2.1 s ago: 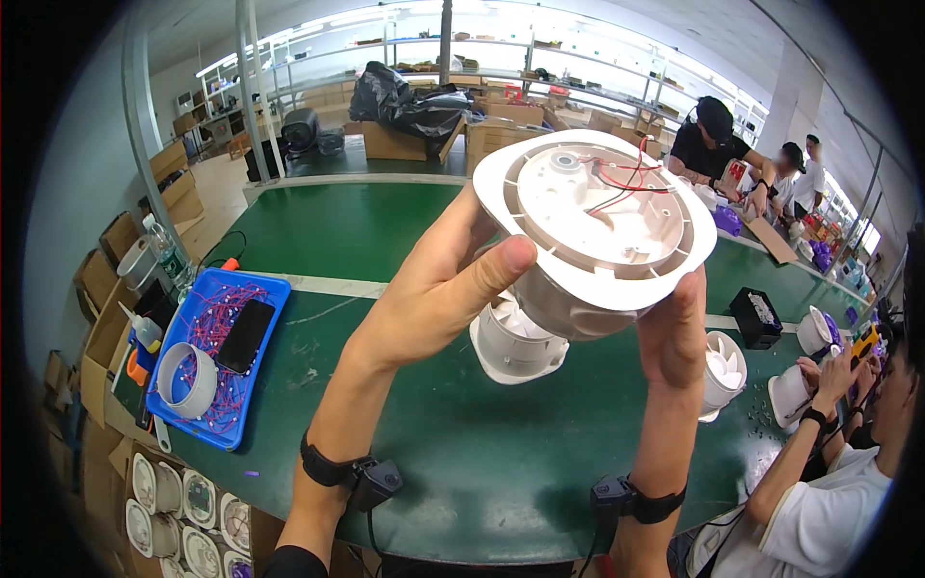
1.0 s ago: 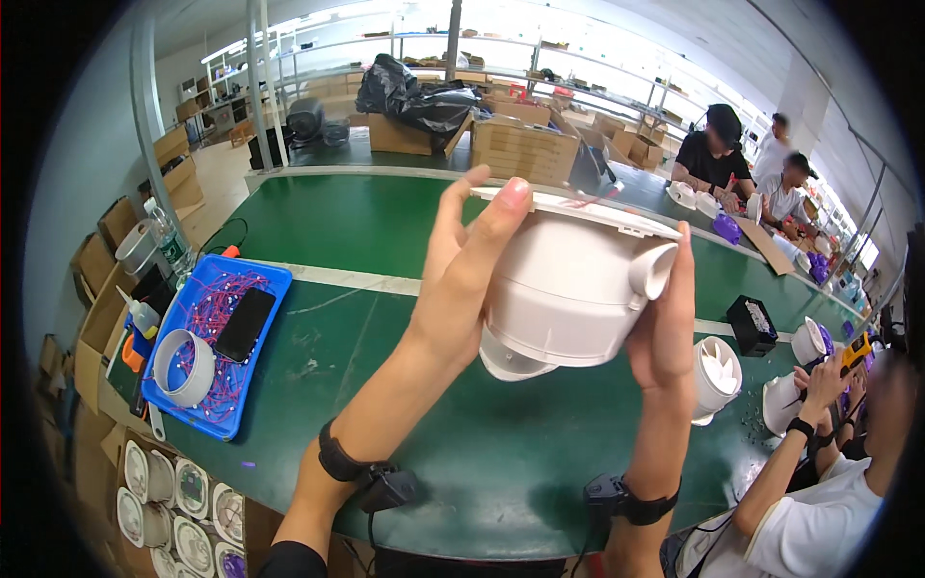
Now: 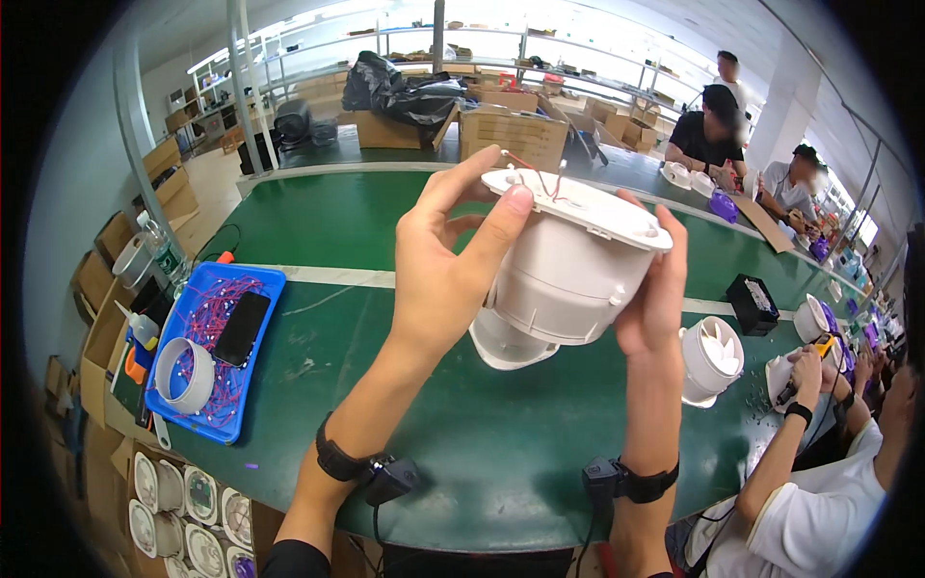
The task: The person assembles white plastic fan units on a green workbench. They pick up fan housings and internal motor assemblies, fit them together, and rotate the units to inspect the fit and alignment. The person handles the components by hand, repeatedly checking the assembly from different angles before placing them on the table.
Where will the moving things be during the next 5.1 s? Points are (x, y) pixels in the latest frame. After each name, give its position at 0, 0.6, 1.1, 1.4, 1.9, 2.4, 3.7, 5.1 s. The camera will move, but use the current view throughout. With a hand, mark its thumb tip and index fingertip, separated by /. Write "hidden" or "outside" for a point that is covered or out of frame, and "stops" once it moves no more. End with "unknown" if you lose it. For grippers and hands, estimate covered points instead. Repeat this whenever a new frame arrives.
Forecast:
white plastic fan unit: (571, 257) (536, 260) (511, 213) (302, 361) (480, 437) (645, 410) (629, 406) (629, 406)
white plastic fan unit: (512, 340) (512, 340) (512, 340) (512, 340) (514, 309) (618, 315) stops
white plastic fan unit: (153, 529) (153, 529) (153, 529) (153, 529) (153, 529) (153, 529) (147, 537) (174, 429)
left hand: (530, 201)/(489, 150) (496, 165)/(482, 154) (533, 329)/(438, 117) (281, 330)/(301, 298) (466, 424)/(470, 369) (647, 436)/(665, 364) (163, 524)/(142, 504) (180, 479)/(159, 447)
right hand: (666, 208)/(613, 191) (641, 210)/(624, 176) (654, 204)/(543, 183) (349, 396)/(377, 398) (493, 329)/(495, 284) (635, 299)/(623, 290) (522, 472)/(512, 452) (497, 494)/(486, 486)

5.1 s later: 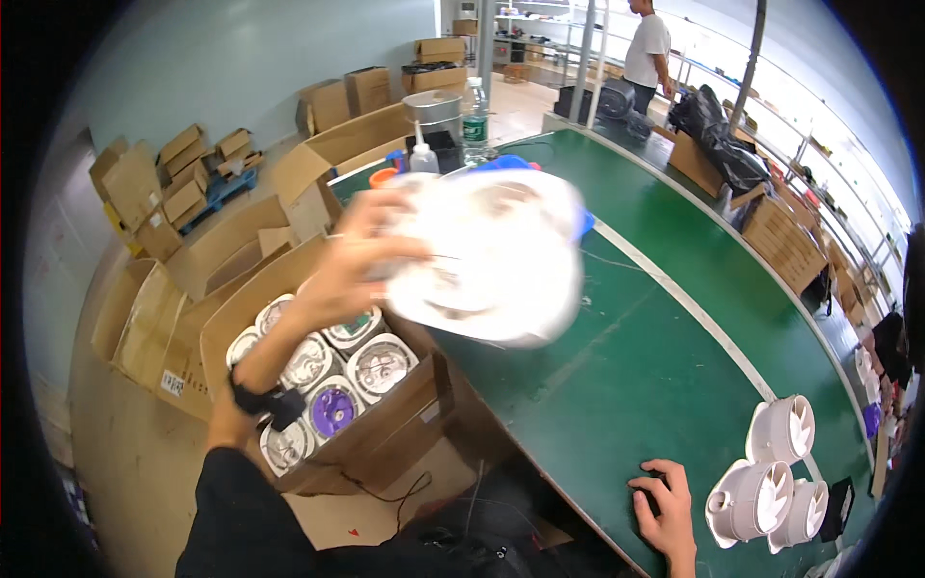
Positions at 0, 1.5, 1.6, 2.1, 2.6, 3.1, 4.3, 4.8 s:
white plastic fan unit: (484, 257) (654, 301) stops
white plastic fan unit: hidden (790, 293) (783, 285) (789, 301) (774, 251) (773, 311) (761, 328) (758, 331)
left hand: (416, 296)/(429, 257) (802, 267)/(768, 225) (788, 233)/(763, 229) (796, 230)/(795, 253) (801, 300)/(757, 176) (794, 333)/(787, 220) (798, 269)/(775, 241) (798, 276)/(772, 247)

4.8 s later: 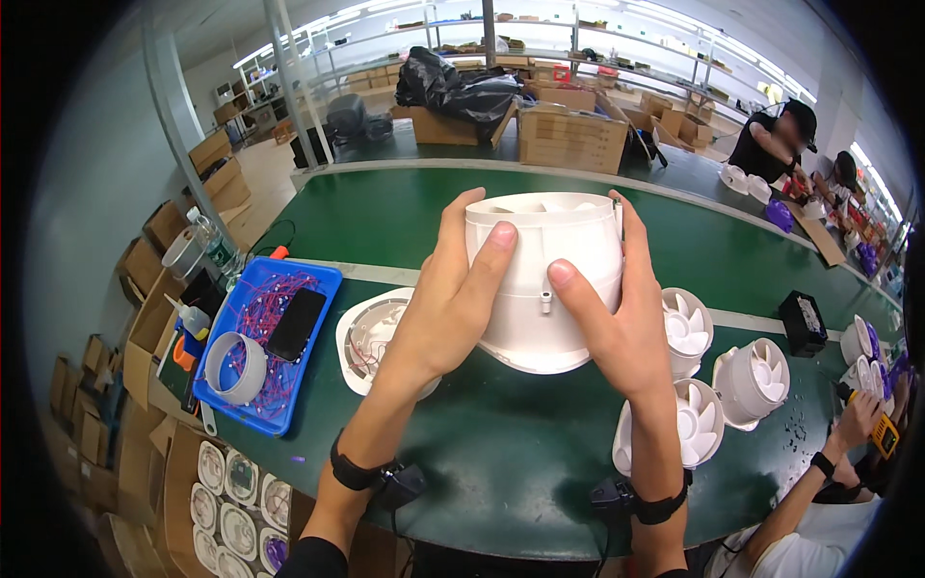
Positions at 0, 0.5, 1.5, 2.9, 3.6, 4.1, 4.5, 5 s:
white plastic fan unit: (545, 279) (557, 283) (518, 230) (510, 235) (529, 240) (566, 253) (557, 303) (538, 413)
left hand: (505, 224)/(481, 195) (495, 278)/(495, 187) (471, 214)/(471, 181) (474, 201)/(478, 186) (452, 191)/(461, 170) (457, 215)/(472, 167) (494, 327)/(492, 180) (549, 430)/(587, 360)
right hand: (554, 267)/(611, 201) (660, 229)/(592, 228) (562, 270)/(598, 189) (595, 260)/(614, 183) (630, 255)/(616, 191) (683, 230)/(619, 209) (632, 253)/(604, 232) (631, 299)/(618, 262)

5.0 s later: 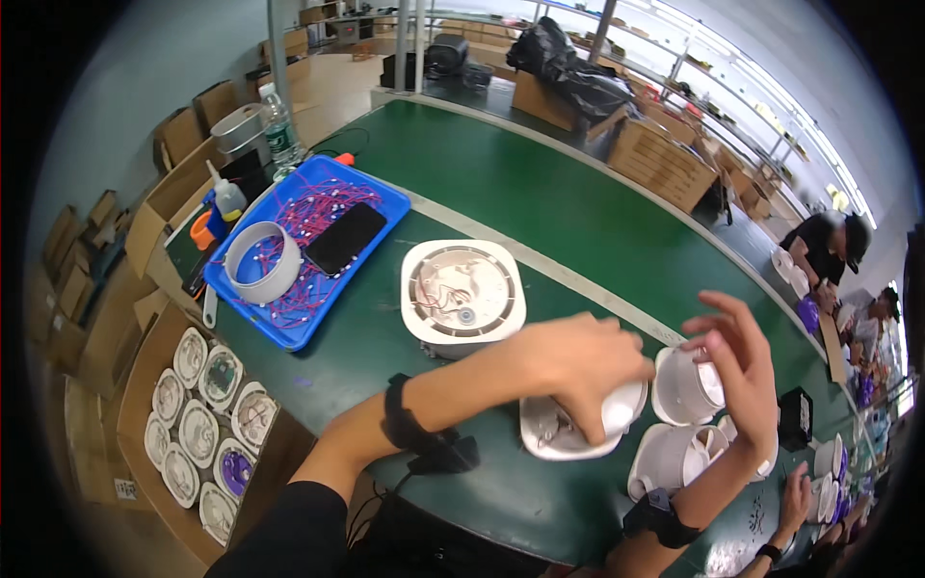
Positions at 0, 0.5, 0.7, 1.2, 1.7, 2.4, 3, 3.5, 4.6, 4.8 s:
white plastic fan unit: (462, 296) (462, 296) (467, 302) (496, 351) (584, 325) (622, 290) (601, 289) (662, 268) (653, 275) (668, 257)
white plastic fan unit: (582, 409) (594, 352) (598, 352) (623, 357) stops
left hand: (587, 429)/(637, 374) (563, 325)/(585, 289) (483, 261)/(494, 237) (533, 325)/(533, 295) (615, 285)/(600, 263) (613, 369)/(644, 200) (585, 198)/(620, 192) (630, 195)/(612, 165) (651, 254)/(620, 181) (641, 211)/(608, 160)
right hand: (706, 335)/(701, 298) (656, 368)/(655, 322) (645, 366)/(647, 336) (632, 365)/(632, 332) (628, 356)/(651, 279) (675, 288)/(669, 259) (605, 372)/(684, 247) (635, 319)/(706, 236) (626, 320)/(691, 238) (705, 301)/(676, 248)

